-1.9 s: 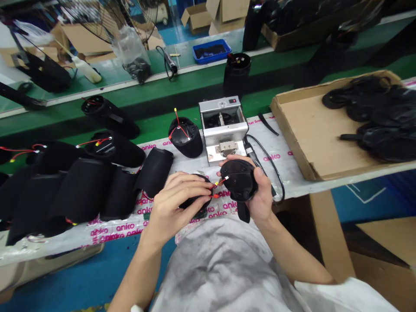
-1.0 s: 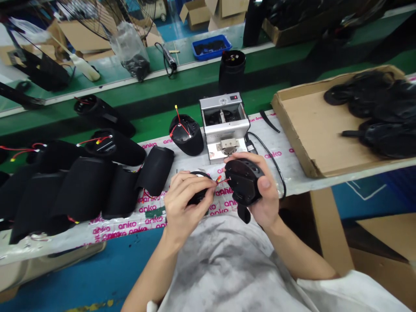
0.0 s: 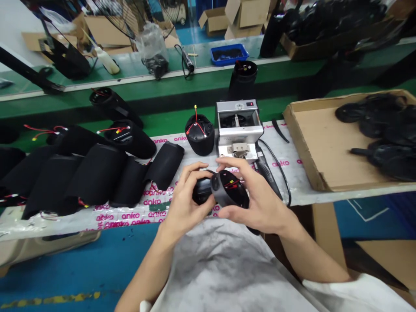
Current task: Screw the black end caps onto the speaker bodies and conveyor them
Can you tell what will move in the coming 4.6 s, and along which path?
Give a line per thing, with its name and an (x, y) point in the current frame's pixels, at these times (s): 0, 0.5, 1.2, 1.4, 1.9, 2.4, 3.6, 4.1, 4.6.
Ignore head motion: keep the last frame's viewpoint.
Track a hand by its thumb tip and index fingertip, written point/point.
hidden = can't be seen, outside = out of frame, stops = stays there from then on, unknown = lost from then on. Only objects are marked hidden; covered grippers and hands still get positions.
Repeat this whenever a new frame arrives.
black end cap with strap: (231, 191) (205, 189) (205, 189) (207, 189) stops
black cylindrical speaker body: (203, 190) (190, 188) hidden hidden hidden hidden hidden hidden hidden
left hand: (219, 191)/(215, 177) (207, 224)/(193, 169) (189, 200)/(195, 172) (189, 189)/(200, 173) (196, 194)/(206, 172) (192, 184)/(204, 170) (202, 171)/(215, 175) (191, 200)/(190, 181) (196, 170)/(199, 175)
right hand: (211, 214)/(213, 163) (215, 190)/(207, 165) (217, 198)/(220, 168) (217, 201)/(219, 175) (221, 200)/(224, 175) (218, 197)/(221, 173) (218, 196)/(225, 186) (219, 198)/(225, 180) (219, 196)/(226, 185)

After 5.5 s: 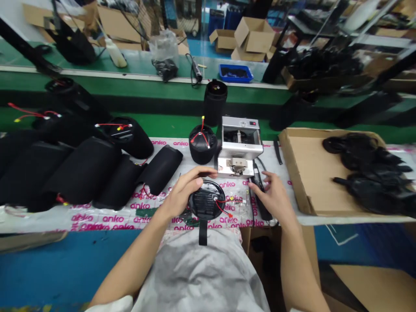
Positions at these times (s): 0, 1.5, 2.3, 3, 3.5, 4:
black end cap with strap: (207, 200) (207, 199) (207, 203) (202, 208) stops
black cylindrical speaker body: hidden hidden (197, 207) (197, 224) hidden hidden
black electric screwdriver: (261, 196) (261, 196) (261, 196) (262, 199) (262, 200) (341, 182)
left hand: (203, 178)/(215, 174) (192, 189)/(208, 180) (212, 182)/(220, 193) (207, 187)/(218, 195) (209, 187)/(222, 201) (211, 185)/(224, 203)
right hand: (251, 182)/(263, 174) (214, 211)/(222, 193) (213, 211)/(218, 198) (233, 192)/(237, 179) (250, 178)/(255, 176) outside/(337, 181)

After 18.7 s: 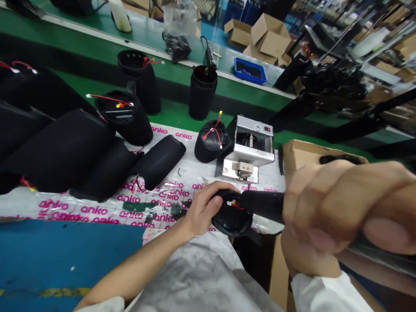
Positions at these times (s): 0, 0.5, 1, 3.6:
black end cap with strap: (231, 214) (231, 215) (218, 218) (222, 209)
left hand: (223, 196)/(237, 193) (223, 194)/(236, 193) (223, 196)/(233, 199) (236, 239)/(218, 185)

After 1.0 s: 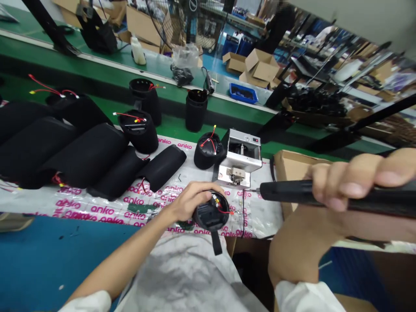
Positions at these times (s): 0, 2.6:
black electric screwdriver: (332, 193) (270, 180)
left hand: (216, 190)/(226, 197) (228, 233)/(212, 184)

